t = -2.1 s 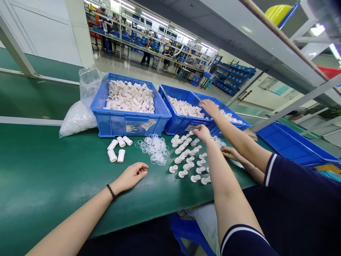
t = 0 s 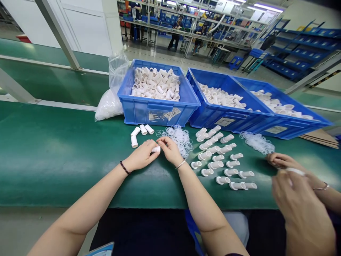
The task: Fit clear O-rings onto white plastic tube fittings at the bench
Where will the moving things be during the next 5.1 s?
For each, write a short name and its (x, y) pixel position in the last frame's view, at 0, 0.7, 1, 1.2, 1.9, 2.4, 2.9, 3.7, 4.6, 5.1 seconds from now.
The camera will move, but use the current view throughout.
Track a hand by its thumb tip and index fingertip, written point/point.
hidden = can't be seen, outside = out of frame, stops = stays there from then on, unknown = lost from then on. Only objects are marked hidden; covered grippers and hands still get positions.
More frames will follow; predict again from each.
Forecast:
white plastic tube fitting: (156, 149) (152, 145) (153, 146) (156, 143) hidden hidden hidden hidden (162, 152) (174, 145)
white plastic tube fitting: (134, 142) (134, 142) (134, 142) (134, 142) (148, 142) (150, 145) (150, 143) (151, 142) (152, 144) (177, 137)
left hand: (159, 152)/(158, 152) (153, 139)/(153, 143) (154, 140)/(155, 144) (153, 139)/(154, 143) (150, 145)/(150, 141) (157, 148)/(155, 142) (155, 142)/(155, 142) (155, 142)/(154, 140) (152, 138)/(153, 142) (149, 138)/(148, 133)
right hand: (159, 142)/(157, 143) (157, 140)/(154, 140) (158, 141)/(153, 141) (164, 137)/(161, 137) (166, 136)/(165, 136) (170, 135)/(169, 134) (161, 140)/(160, 142) (157, 141)/(155, 139) (157, 141)/(154, 139) (179, 131)/(175, 133)

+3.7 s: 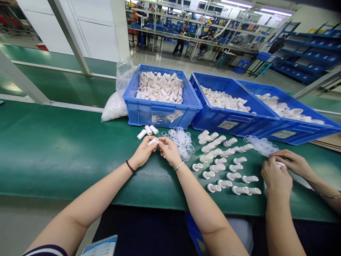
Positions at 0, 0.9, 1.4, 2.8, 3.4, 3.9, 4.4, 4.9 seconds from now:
white plastic tube fitting: hidden (163, 153) (175, 146) hidden hidden hidden hidden hidden
white plastic tube fitting: (153, 142) (154, 144) (178, 138) hidden hidden hidden hidden hidden
white plastic tube fitting: (141, 134) (141, 134) hidden (152, 148) (152, 145) (151, 145) (156, 142) hidden
white plastic tube fitting: (148, 130) (148, 130) (148, 130) (148, 130) (148, 130) (148, 130) (148, 130) (123, 129)
white plastic tube fitting: (154, 129) (154, 129) (154, 129) (154, 129) (154, 129) (154, 129) (154, 129) (128, 133)
left hand: (157, 143)/(156, 140) (154, 139)/(155, 142) (152, 139)/(150, 134) (157, 151)/(154, 148) (153, 138)/(154, 143) (153, 138)/(155, 141) (154, 140)/(155, 135) (131, 134)/(130, 131)
right hand: (159, 141)/(157, 140) (159, 142)/(156, 140) (180, 132)/(176, 134) (158, 143)/(156, 144) (156, 142)/(156, 140) (156, 142)/(155, 140) (158, 139)/(156, 139) (179, 132)/(179, 132)

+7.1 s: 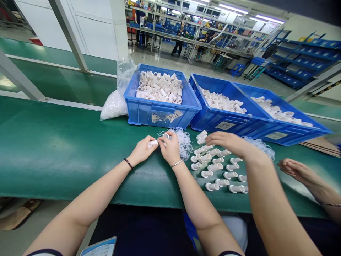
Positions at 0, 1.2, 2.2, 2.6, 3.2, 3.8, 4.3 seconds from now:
white plastic tube fitting: (153, 144) (153, 144) (167, 139) hidden hidden hidden hidden
white plastic tube fitting: hidden (148, 149) (148, 147) (150, 138) (128, 134) (140, 141) (160, 142)
left hand: (157, 145)/(156, 143) (153, 139)/(155, 141) (153, 138)/(153, 136) (152, 137)/(149, 134) (147, 134)/(146, 131) (156, 145)/(151, 139) (158, 151)/(158, 146)
right hand: (160, 140)/(158, 140) (158, 141)/(156, 139) (162, 139)/(162, 135) (180, 132)/(179, 128) (160, 131)/(160, 134) (158, 139)/(158, 139) (159, 143)/(157, 144)

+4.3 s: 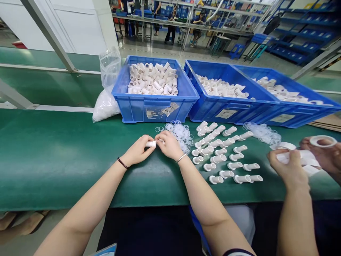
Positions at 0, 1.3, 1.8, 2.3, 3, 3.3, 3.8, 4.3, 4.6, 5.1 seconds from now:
left hand: (156, 149)/(154, 144) (150, 136)/(152, 137) (158, 148)/(157, 133) (162, 153)/(155, 133) (159, 148)/(155, 134) (161, 151)/(155, 136) (158, 147)/(152, 135) (156, 148)/(156, 142) (155, 146)/(156, 143) (151, 148)/(154, 143)
right hand: (156, 141)/(154, 142) (157, 137)/(154, 134) (150, 143)/(150, 138) (146, 146)/(148, 138) (146, 149)/(148, 132) (163, 137)/(163, 127) (155, 145)/(155, 132) (145, 157)/(143, 141) (148, 153)/(145, 140) (146, 156)/(144, 143)

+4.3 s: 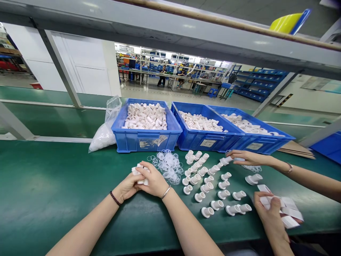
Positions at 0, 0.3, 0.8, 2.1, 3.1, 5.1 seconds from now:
left hand: (147, 177)/(147, 171) (146, 175)/(147, 172) (142, 177)/(145, 172) (140, 168)/(139, 164) (136, 164)/(141, 163) (141, 169)/(144, 167)
right hand: (136, 187)/(135, 170) (139, 182)/(137, 169) (137, 186)/(135, 172) (137, 177)/(136, 168) (147, 167)/(148, 160) (243, 169)/(248, 167)

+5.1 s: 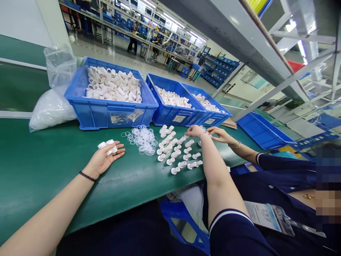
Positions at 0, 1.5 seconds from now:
left hand: (116, 145)/(118, 143) (116, 143)/(130, 148)
right hand: (202, 137)/(205, 135) (134, 150)/(124, 147)

